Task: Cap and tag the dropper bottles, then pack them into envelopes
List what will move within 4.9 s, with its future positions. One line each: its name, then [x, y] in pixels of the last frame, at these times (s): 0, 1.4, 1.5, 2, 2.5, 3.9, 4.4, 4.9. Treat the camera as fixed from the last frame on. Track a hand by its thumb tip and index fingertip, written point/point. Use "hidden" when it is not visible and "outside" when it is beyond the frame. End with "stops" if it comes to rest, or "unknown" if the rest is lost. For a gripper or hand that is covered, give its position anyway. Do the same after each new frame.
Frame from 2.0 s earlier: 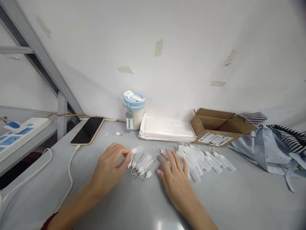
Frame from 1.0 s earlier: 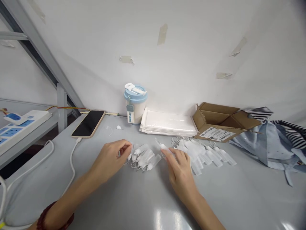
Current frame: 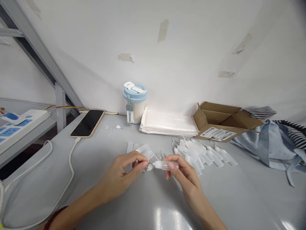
translucent dropper bottle: [165, 165] [158, 177] [164, 171] [167, 167] [167, 167] [164, 171] [136, 145] [130, 147]
left hand: [146, 162]/[148, 170] [147, 166]/[148, 176] [146, 165]/[148, 174] [145, 165]/[147, 174] [145, 166]/[146, 175] [147, 169]/[147, 177] [127, 150]/[125, 157] [128, 149]/[118, 162]
right hand: [169, 163]/[163, 165] [161, 175]/[155, 174] [165, 171]/[159, 171] [171, 165]/[164, 167] [171, 163]/[164, 167] [166, 170]/[160, 170] [176, 167]/[174, 170] [176, 163]/[170, 161]

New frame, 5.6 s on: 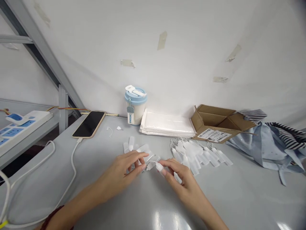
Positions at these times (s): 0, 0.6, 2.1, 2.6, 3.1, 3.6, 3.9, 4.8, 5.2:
translucent dropper bottle: [165, 171] [162, 177] [164, 184] [164, 181] [164, 186] [143, 143] [129, 144] stops
translucent dropper bottle: hidden hidden hidden hidden hidden hidden [177, 179] [165, 187] [163, 187]
left hand: [144, 164]/[149, 158] [146, 167]/[147, 174] [150, 179]/[150, 187] [151, 178]/[154, 175] [155, 182]/[150, 194] [133, 149]/[132, 154] [140, 162]/[124, 174] [145, 169]/[152, 159] [149, 172]/[151, 182]
right hand: [162, 170]/[154, 166] [162, 170]/[152, 171] [161, 169]/[155, 182] [164, 169]/[155, 174] [164, 171]/[157, 174] [170, 160]/[169, 158] [172, 165]/[177, 176] [160, 179]/[163, 193] [159, 181]/[160, 196]

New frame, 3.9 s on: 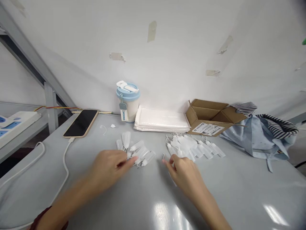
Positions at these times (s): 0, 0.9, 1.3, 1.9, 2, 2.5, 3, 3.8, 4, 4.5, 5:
translucent dropper bottle: [172, 172] [158, 181] [157, 181] [157, 182] [157, 182] [157, 182] [157, 182] [155, 174] [131, 138] [134, 141] [134, 141]
translucent dropper bottle: hidden [180, 159] [180, 159] [180, 159] [180, 159] [180, 159] [180, 159] [180, 159] [180, 159] [178, 161] [165, 168]
translucent dropper bottle: hidden [171, 151] [171, 151] [171, 151] [171, 151] [171, 151] [171, 151] [171, 151] [171, 151] [171, 151] [159, 147]
left hand: [135, 159]/[118, 171] [139, 165]/[146, 155] [143, 168]/[146, 177] [147, 170]/[148, 180] [147, 171]/[147, 181] [147, 175]/[146, 186] [146, 176]/[146, 185] [139, 169]/[137, 178] [121, 146]/[120, 151] [123, 146]/[111, 158] [137, 159]/[139, 157]
right hand: [167, 160]/[172, 170] [154, 174]/[157, 187] [153, 176]/[154, 190] [154, 177]/[153, 191] [153, 178]/[153, 191] [152, 181]/[156, 193] [151, 183]/[153, 190] [153, 174]/[157, 177] [177, 150]/[190, 165] [177, 158]/[182, 163] [165, 167]/[167, 172]

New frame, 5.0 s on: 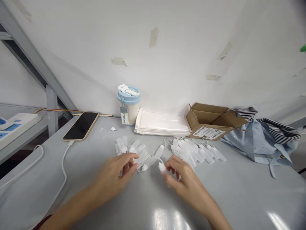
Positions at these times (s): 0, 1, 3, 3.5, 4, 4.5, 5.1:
translucent dropper bottle: [166, 174] [165, 180] [162, 179] [158, 182] [157, 182] [157, 186] [139, 150]
left hand: [136, 163]/[139, 161] [142, 177]/[140, 189] [141, 178]/[144, 184] [143, 180]/[139, 191] [142, 179]/[139, 189] [144, 183]/[141, 194] [131, 157]/[130, 162]
right hand: [165, 172]/[167, 177] [160, 177]/[159, 188] [160, 181]/[159, 187] [159, 184]/[158, 190] [157, 185]/[157, 192] [155, 187]/[156, 193] [159, 161]/[156, 156]

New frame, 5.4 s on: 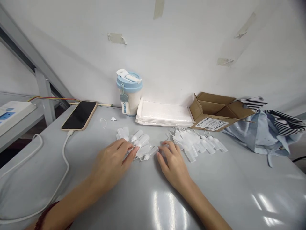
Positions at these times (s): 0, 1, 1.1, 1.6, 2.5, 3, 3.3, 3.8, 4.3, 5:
translucent dropper bottle: [165, 146] [165, 154] [163, 155] [161, 159] [159, 158] [162, 158] [160, 161] [140, 132] [130, 127] [130, 127]
translucent dropper bottle: hidden hidden hidden hidden hidden hidden hidden hidden [178, 144] [164, 149]
left hand: [135, 147]/[131, 154] [143, 155]/[145, 161] [143, 156]/[146, 162] [143, 158]/[145, 166] [142, 159]/[145, 165] [143, 159]/[146, 162] [144, 159]/[145, 167] [126, 139]/[127, 143] [124, 136]/[123, 136] [137, 150]/[141, 141]
right hand: [160, 153]/[157, 151] [167, 155]/[165, 156] [165, 156]/[164, 157] [162, 160]/[160, 163] [159, 161]/[157, 166] [161, 160]/[159, 165] [158, 163]/[155, 168] [173, 144]/[173, 135] [183, 143]/[174, 138] [172, 153]/[164, 148]

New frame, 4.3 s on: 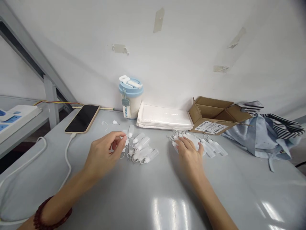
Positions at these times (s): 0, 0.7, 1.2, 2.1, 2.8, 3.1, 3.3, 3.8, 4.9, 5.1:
translucent dropper bottle: [178, 147] [164, 151] [159, 158] [160, 157] [160, 158] [160, 159] [160, 160] [161, 160] [160, 162] [159, 163]
left hand: [125, 139]/[124, 139] [137, 152]/[141, 144] [138, 150]/[141, 151] [145, 158]/[145, 161] [144, 158]/[144, 162] [145, 157]/[146, 163] [145, 158]/[144, 164] [144, 158]/[144, 165] [143, 160]/[143, 169] [144, 162]/[142, 170]
right hand: [183, 146]/[174, 142] [171, 155]/[164, 150] [165, 159]/[159, 156] [164, 157]/[162, 155] [164, 159]/[162, 156] [164, 160]/[163, 158] [164, 161]/[162, 158] [164, 161]/[161, 159] [162, 162]/[158, 160] [162, 162]/[157, 161]

